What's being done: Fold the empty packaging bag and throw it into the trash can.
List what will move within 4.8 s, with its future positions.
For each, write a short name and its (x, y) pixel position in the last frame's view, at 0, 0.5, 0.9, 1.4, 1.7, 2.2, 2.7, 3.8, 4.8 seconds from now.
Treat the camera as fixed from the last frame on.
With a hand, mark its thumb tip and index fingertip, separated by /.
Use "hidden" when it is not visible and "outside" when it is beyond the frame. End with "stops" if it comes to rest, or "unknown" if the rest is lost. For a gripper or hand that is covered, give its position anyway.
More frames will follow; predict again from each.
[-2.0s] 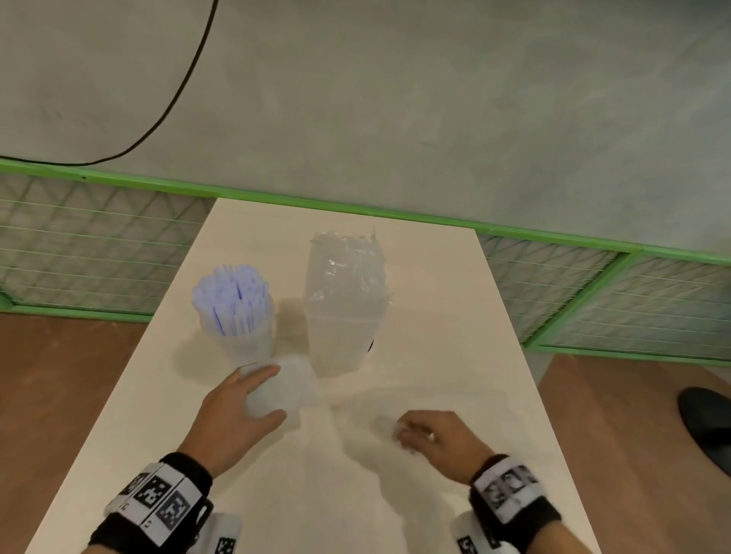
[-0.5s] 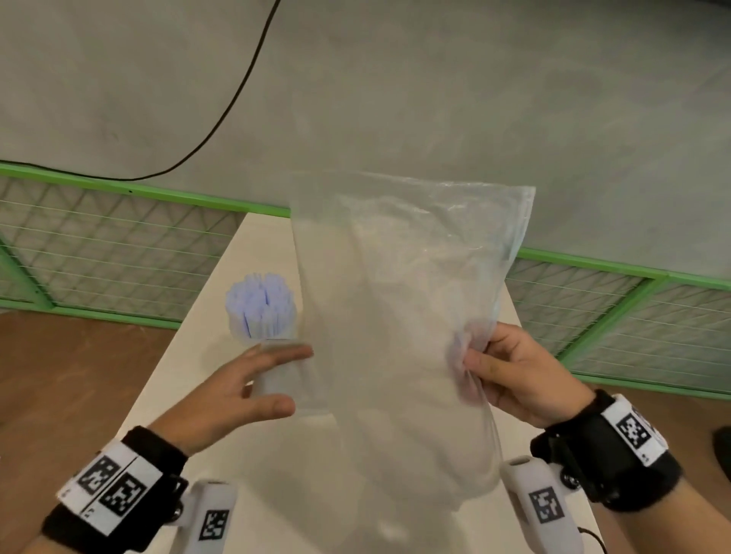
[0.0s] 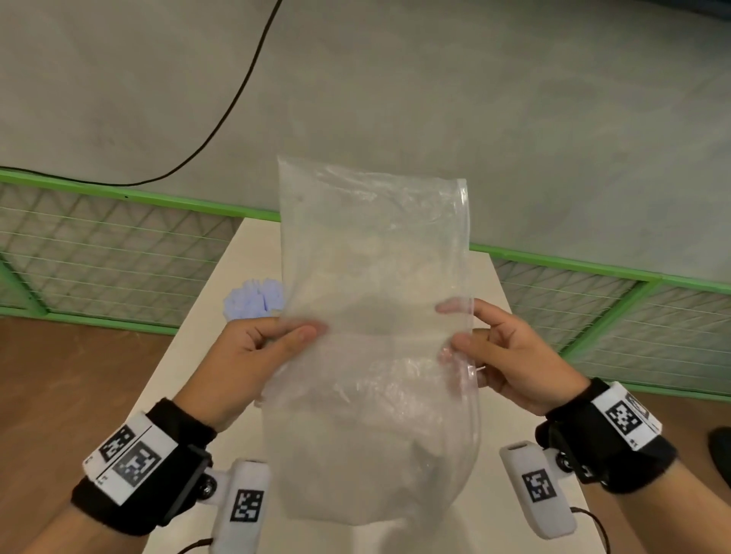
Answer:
large clear plastic bag: (373, 343) (395, 357) (395, 365) (397, 303) (399, 285) (391, 297) (385, 318) (377, 342) (400, 318)
small folded clear plastic bag: (286, 370) (278, 352) (271, 336) (266, 329) (341, 393) (325, 391) hidden hidden hidden
left hand: (317, 329)/(328, 324) (310, 333)/(324, 322) (318, 346)/(310, 306) (257, 297)/(283, 282) (311, 350)/(344, 350) (295, 304)/(331, 338) (328, 344)/(354, 322) (374, 350)/(388, 334) (388, 346)/(396, 327)
right hand: (457, 334)/(437, 311) (481, 301)/(467, 309) (491, 304)/(479, 290) (494, 292)/(474, 259) (482, 326)/(461, 249) (471, 311)/(456, 271) (454, 342)/(451, 269) (430, 327)/(418, 258) (401, 318)/(388, 280)

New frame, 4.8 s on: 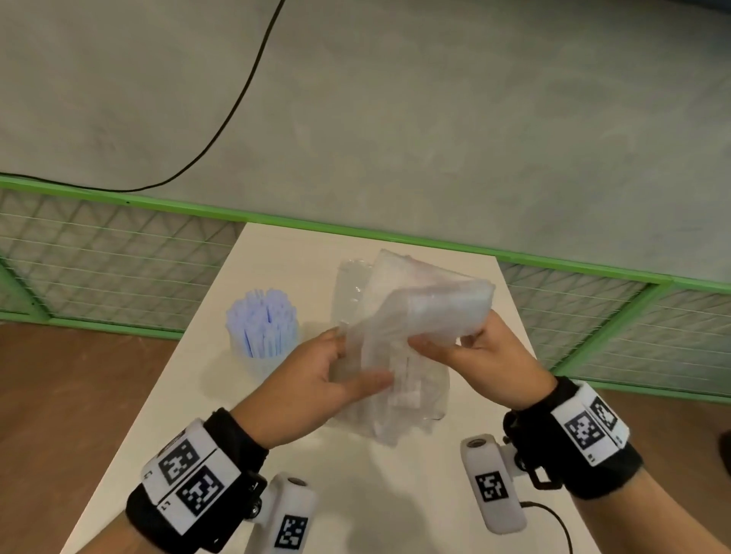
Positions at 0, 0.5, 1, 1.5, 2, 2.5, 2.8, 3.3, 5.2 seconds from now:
large clear plastic bag: (411, 337) (396, 409) (383, 369) (369, 355) (386, 363) (388, 349) (426, 363) (408, 365) outside
left hand: (399, 369)/(407, 346) (365, 334)/(402, 351) (386, 369)/(392, 346) (405, 374)/(388, 328) (396, 375)/(371, 345) (373, 338)/(363, 281) (416, 356)/(447, 341) (437, 392)/(433, 325) unknown
right hand: (411, 337)/(398, 297) (394, 375)/(376, 346) (402, 333)/(385, 297) (385, 309)/(395, 343) (405, 288)/(428, 335) (409, 292)/(429, 257) (463, 297)/(388, 315) (432, 357)/(408, 346) unknown

